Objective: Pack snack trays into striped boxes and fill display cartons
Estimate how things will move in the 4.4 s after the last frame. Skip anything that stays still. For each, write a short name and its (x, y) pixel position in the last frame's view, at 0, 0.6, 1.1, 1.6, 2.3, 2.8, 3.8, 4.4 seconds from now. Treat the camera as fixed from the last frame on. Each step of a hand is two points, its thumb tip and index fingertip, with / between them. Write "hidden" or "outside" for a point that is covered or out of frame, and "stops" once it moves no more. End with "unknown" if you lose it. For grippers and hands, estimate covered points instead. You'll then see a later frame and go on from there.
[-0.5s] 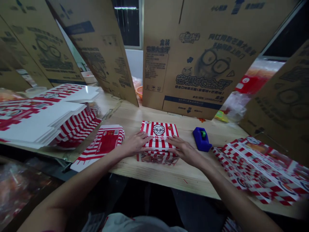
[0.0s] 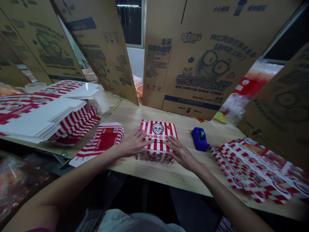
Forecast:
left hand: (147, 149)/(154, 141) (152, 153)/(156, 142) (152, 152)/(156, 143) (162, 156)/(157, 145) (169, 158)/(177, 152) (174, 157)/(176, 150) (172, 159)/(177, 153) (153, 154)/(154, 148)
right hand: (168, 153)/(164, 142) (170, 154)/(164, 142) (168, 157)/(164, 143) (171, 160)/(173, 144) (173, 159)/(178, 141) (171, 158)/(176, 142) (172, 159)/(176, 143) (168, 156)/(164, 150)

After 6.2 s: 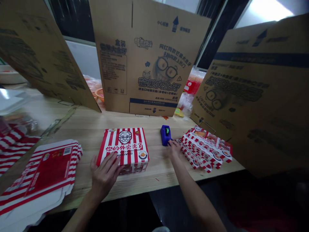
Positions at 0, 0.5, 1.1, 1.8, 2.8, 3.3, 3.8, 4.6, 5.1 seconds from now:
red-and-white striped display carton: (124, 150) (126, 150) (124, 151) (122, 151) (124, 149) (125, 157) outside hidden hidden
left hand: (121, 164)/(121, 160) (121, 164)/(122, 159) (122, 166)/(122, 159) (125, 162)/(122, 158) (113, 165)/(98, 149) (111, 162)/(109, 155) outside/(192, 220) outside outside
right hand: (170, 139)/(169, 142) (163, 140)/(162, 145) (123, 165)/(126, 160) (125, 156)/(123, 144) (146, 137)/(143, 140) (149, 152)/(143, 156) outside unknown

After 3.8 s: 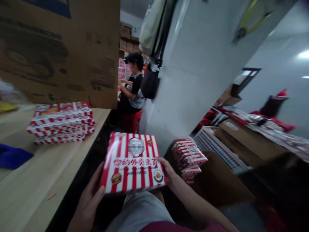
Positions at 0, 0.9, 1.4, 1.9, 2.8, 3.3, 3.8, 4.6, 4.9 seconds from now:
left hand: (104, 183)/(100, 166) (126, 191)/(125, 185) (128, 187)/(129, 178) outside unknown

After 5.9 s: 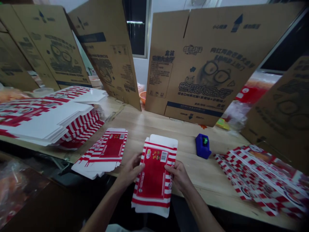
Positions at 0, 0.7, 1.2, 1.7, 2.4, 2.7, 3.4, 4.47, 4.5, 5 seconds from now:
small red striped snack box: (154, 175) (155, 198) (155, 200) (154, 205) (155, 206) (153, 208) (149, 166) (149, 175) (148, 176) (148, 178)
left hand: (146, 165)/(148, 156) (148, 176)/(149, 165) (150, 172)/(149, 163) (150, 174)/(148, 175) (149, 176)/(149, 179) (150, 180)/(150, 181) (148, 146)/(146, 143) (160, 146)/(159, 148) (161, 146)/(160, 148) (164, 151)/(162, 154)
right hand: (165, 167)/(162, 163) (172, 175)/(168, 169) (169, 177)/(169, 174) (169, 178)/(167, 179) (166, 179)/(167, 181) (167, 186)/(165, 184) (210, 149)/(209, 150) (207, 155)/(205, 160) (203, 154)/(202, 159) (164, 158)/(169, 161)

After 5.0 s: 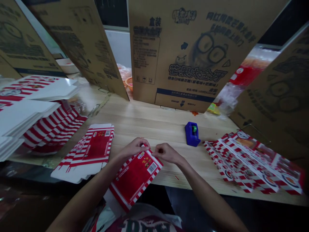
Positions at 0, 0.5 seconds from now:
right hand: (151, 155)/(157, 156) (153, 149)/(150, 154)

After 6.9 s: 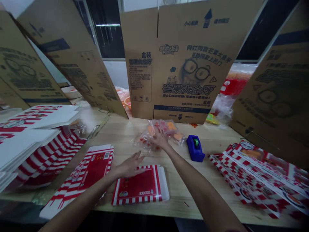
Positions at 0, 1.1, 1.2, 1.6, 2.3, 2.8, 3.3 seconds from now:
clear wrapped snack tray: (163, 129) (171, 161) (175, 160) (190, 193) (180, 187) (179, 185) (157, 164)
left hand: (144, 168)/(143, 157) (148, 210)/(149, 172) (147, 209)/(149, 172) (151, 204)/(150, 171) (154, 209)/(155, 173) (151, 216)/(155, 175) (156, 193)/(144, 163)
right hand: (148, 139)/(154, 130) (161, 145)/(165, 144) (166, 146)/(170, 144) (185, 169)/(179, 158) (167, 184)/(160, 179) (198, 180)/(196, 174) (168, 188)/(176, 184)

